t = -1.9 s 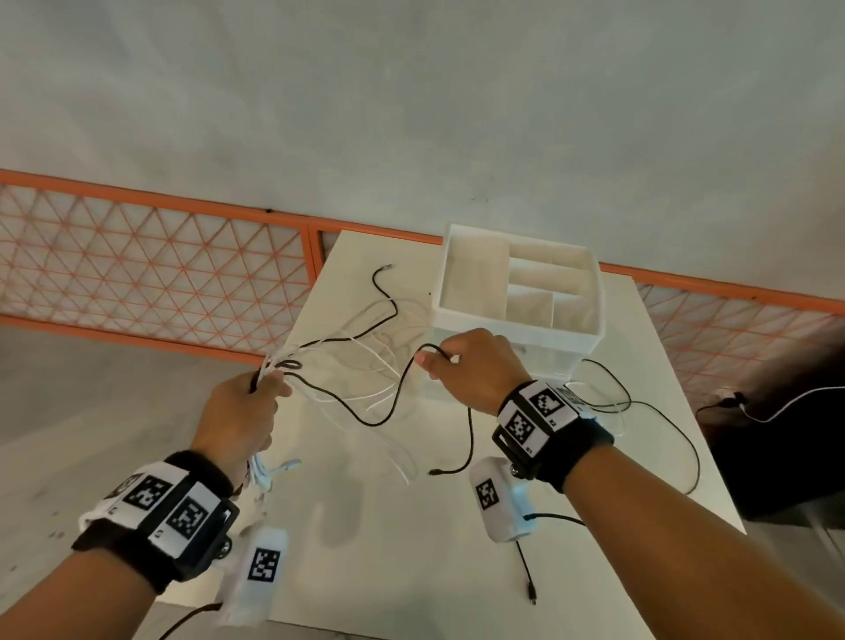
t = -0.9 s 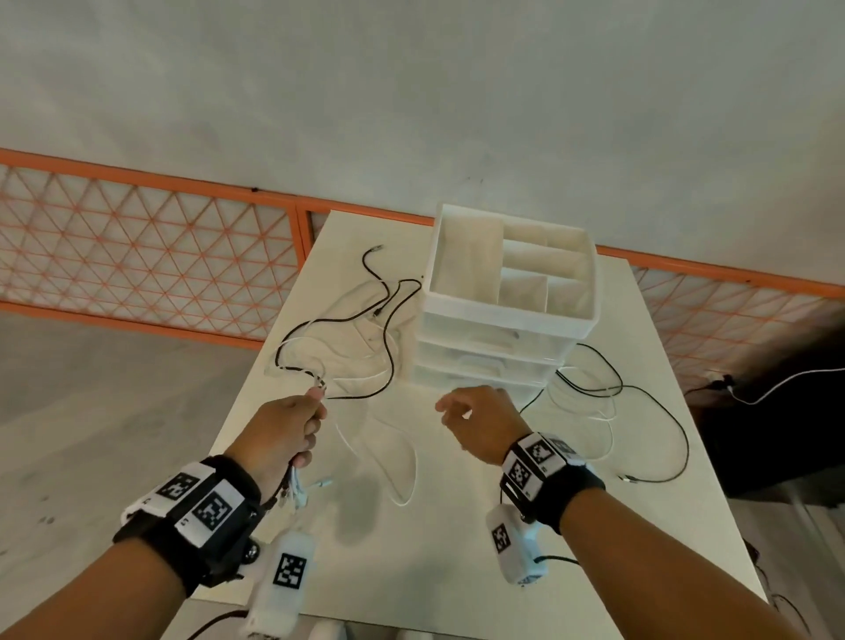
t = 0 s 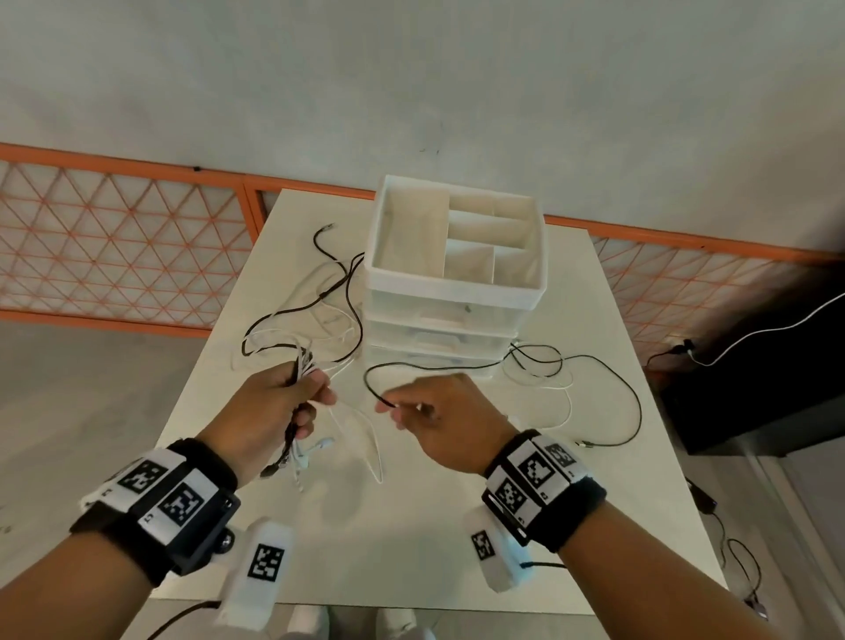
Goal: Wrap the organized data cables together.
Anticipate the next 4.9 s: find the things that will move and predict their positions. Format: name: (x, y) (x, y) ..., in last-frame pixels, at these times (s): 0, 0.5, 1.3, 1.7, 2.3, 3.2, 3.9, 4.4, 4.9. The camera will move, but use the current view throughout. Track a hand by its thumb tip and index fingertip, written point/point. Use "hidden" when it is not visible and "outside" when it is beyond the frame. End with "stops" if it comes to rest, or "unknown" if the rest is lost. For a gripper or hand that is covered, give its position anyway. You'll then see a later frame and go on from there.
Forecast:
bundle of black and white data cables: (306, 340) (313, 341) (307, 329) (276, 348) (260, 367) (251, 337) (304, 331) (305, 336) (307, 324)
black data cable: (442, 368) hidden hidden hidden hidden (25, 202) hidden hidden hidden
white data cable: (548, 389) (548, 389) (548, 389) (548, 389) (548, 389) (548, 389) (548, 389) (548, 389) (415, 323)
left hand: (321, 373)/(329, 385) (339, 359)/(335, 386) (336, 363)/(330, 367) (294, 369)/(289, 401) (257, 412)/(256, 437) (235, 346)/(250, 380) (306, 347)/(311, 371) (319, 350)/(302, 372) (320, 351)/(303, 356)
right hand: (399, 409)/(378, 411) (530, 238)/(508, 222) (375, 319)/(384, 338) (431, 187)/(432, 198) (300, 110)/(295, 100) (332, 238)/(332, 201) (330, 318)/(330, 288) (439, 483)/(428, 456) (462, 282)/(456, 310)

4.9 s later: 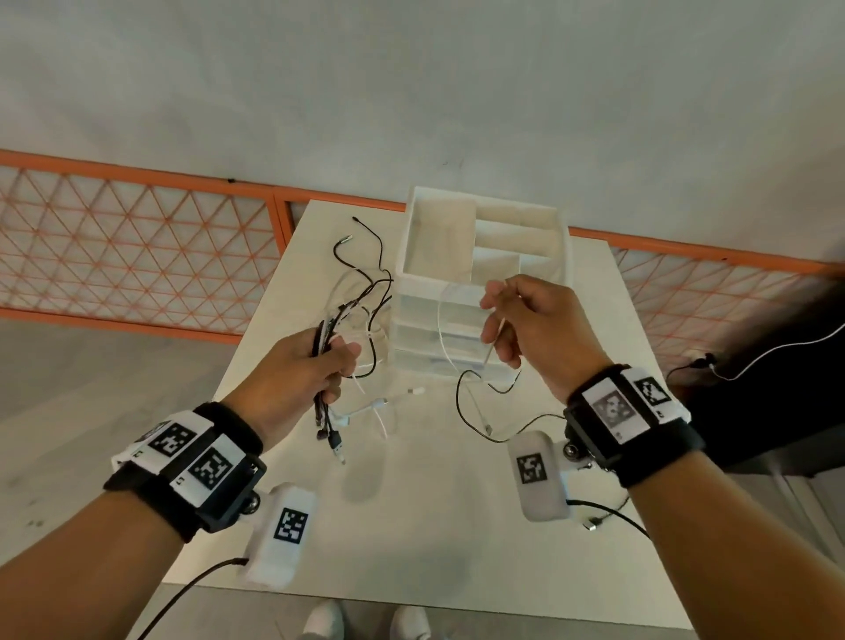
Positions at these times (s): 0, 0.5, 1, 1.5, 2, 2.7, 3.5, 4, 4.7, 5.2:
bundle of black and white data cables: (346, 323) (366, 342) (376, 318) (332, 321) (316, 350) (307, 344) (348, 343) (348, 349) (324, 301) (296, 288)
white data cable: (449, 323) (474, 260) (435, 368) (478, 256) (413, 254) (333, 340) hidden hidden hidden hidden
black data cable: (499, 439) (499, 439) (499, 439) (499, 439) (499, 439) (499, 439) (469, 518) (449, 498) (384, 416) (388, 349)
left hand: (357, 350)/(342, 354) (388, 399)/(384, 378) (404, 366)/(396, 342) (332, 336)/(315, 357) (317, 383)/(296, 409) (299, 357)/(294, 383) (358, 368)/(359, 384) (376, 373)/(382, 385) (335, 307)/(344, 306) (323, 283)/(317, 297)
right hand: (493, 286)/(486, 313) (521, 208)/(502, 204) (430, 275)/(412, 290) (556, 228)/(552, 235) (422, 187)/(398, 164) (378, 312)/(361, 304) (583, 490)/(587, 488) (456, 391)/(453, 407) (390, 359)/(394, 375) (430, 362)/(440, 274)

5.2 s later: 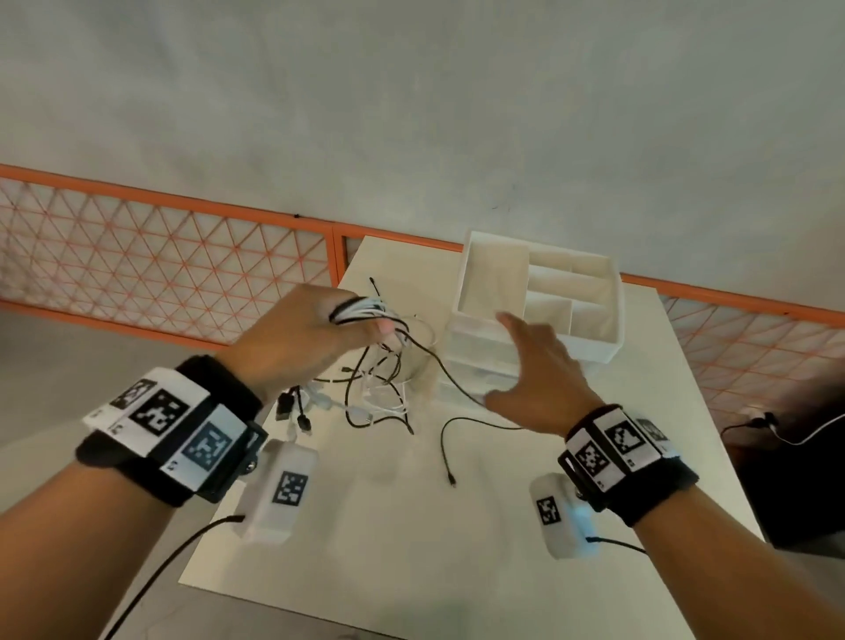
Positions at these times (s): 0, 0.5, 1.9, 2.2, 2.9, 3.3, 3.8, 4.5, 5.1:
bundle of black and white data cables: (372, 323) (432, 297) (478, 311) (478, 315) (442, 294) (464, 299) (453, 325) (452, 295) (467, 296)
left hand: (397, 320)/(389, 332) (420, 292)/(414, 280) (422, 263)/(412, 297) (414, 278)/(405, 310) (390, 241)/(388, 271) (446, 266)/(436, 296) (451, 296)/(443, 316) (419, 236)/(417, 264) (461, 264)/(427, 294)
right hand: (482, 399)/(494, 316) (455, 359)/(472, 385) (533, 367)/(560, 372) (553, 362)/(574, 370) (559, 415)/(576, 446) (520, 329)/(534, 298) (502, 384)/(519, 408) (598, 456)/(608, 468) (459, 352)/(473, 353)

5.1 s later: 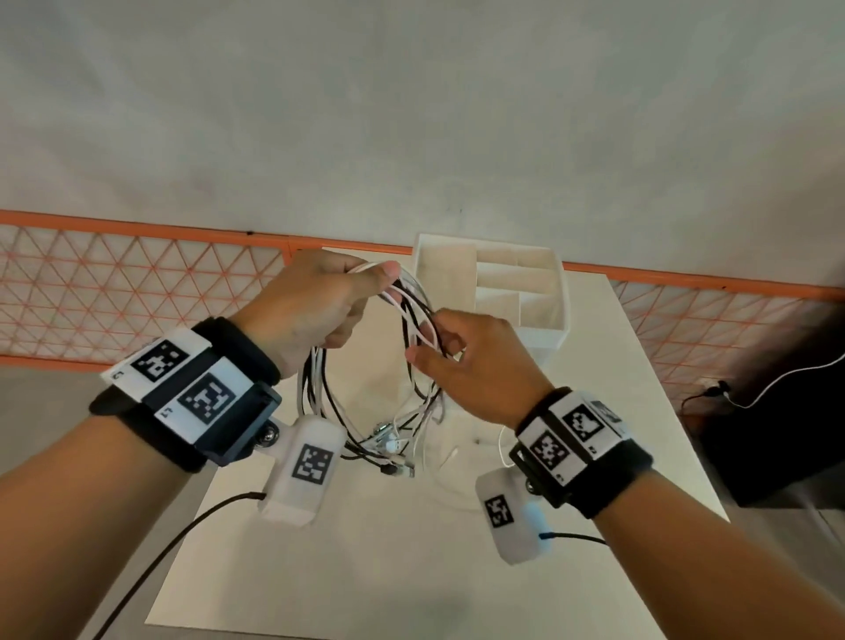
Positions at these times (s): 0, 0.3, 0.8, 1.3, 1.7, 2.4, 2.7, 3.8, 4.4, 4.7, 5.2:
bundle of black and white data cables: (407, 297) (398, 289) (413, 289) (395, 282) (369, 304) (407, 317) (427, 313) (480, 312) (460, 269) (462, 285) (478, 322)
left hand: (397, 267)/(363, 299) (366, 253)/(364, 287) (366, 241)/(333, 270) (336, 237)/(322, 267) (325, 261)/(315, 283) (407, 347)/(395, 335) (355, 369)/(346, 394) (498, 313)/(489, 308) (429, 237)/(434, 269) (442, 263)/(445, 292) (482, 311)/(466, 320)
right hand: (406, 353)/(421, 352) (474, 382)/(482, 405) (521, 427)/(556, 463) (541, 429)/(558, 432) (551, 400)/(557, 434) (407, 325)/(402, 319) (489, 275)/(500, 269) (492, 317)/(512, 308) (552, 397)/(552, 428) (524, 445)/(548, 404) (465, 376)/(485, 404)

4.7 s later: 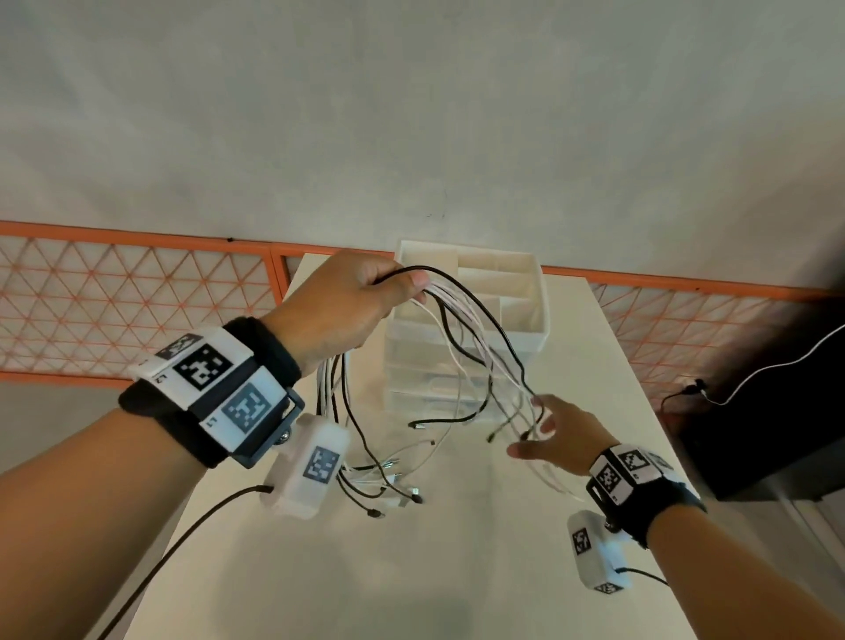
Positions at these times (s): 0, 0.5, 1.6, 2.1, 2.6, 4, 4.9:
bundle of black and white data cables: (442, 290) (458, 327) (458, 371) (477, 366) (480, 367) (410, 425) (432, 402)
left hand: (421, 270)/(425, 298) (460, 316)/(446, 326) (460, 365)/(428, 387) (384, 381)/(379, 430) (374, 394)/(339, 431) (385, 426)/(389, 436) (363, 342)/(380, 397)
right hand: (507, 448)/(530, 407) (447, 381)/(467, 408) (467, 393)/(490, 408) (572, 339)/(581, 340) (582, 334)/(592, 317) (388, 432)/(379, 399) (419, 411)/(407, 387)

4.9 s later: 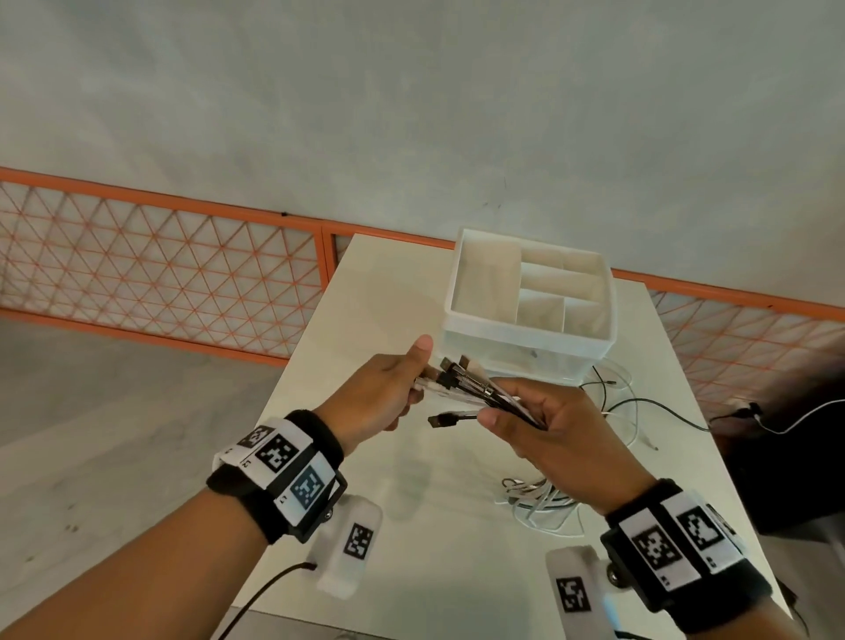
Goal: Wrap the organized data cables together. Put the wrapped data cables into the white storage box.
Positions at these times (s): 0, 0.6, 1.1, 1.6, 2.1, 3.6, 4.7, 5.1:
bundle of black and white data cables: (495, 402) (478, 415) (480, 419) (484, 420) (484, 399) (473, 394) (487, 403) (481, 409)
left hand: (427, 333)/(435, 390) (432, 371)/(445, 377) (437, 361)/(450, 364) (471, 382)/(481, 389) (465, 366)/(473, 370) (459, 340)/(462, 379) (474, 362)/(465, 379) (464, 386)/(465, 398)
right hand: (484, 411)/(472, 385) (479, 423)/(456, 395) (479, 434)/(457, 406) (466, 431)/(457, 427) (487, 394)/(486, 378) (472, 389)/(470, 390) (478, 408)/(470, 383) (463, 413)/(476, 407)

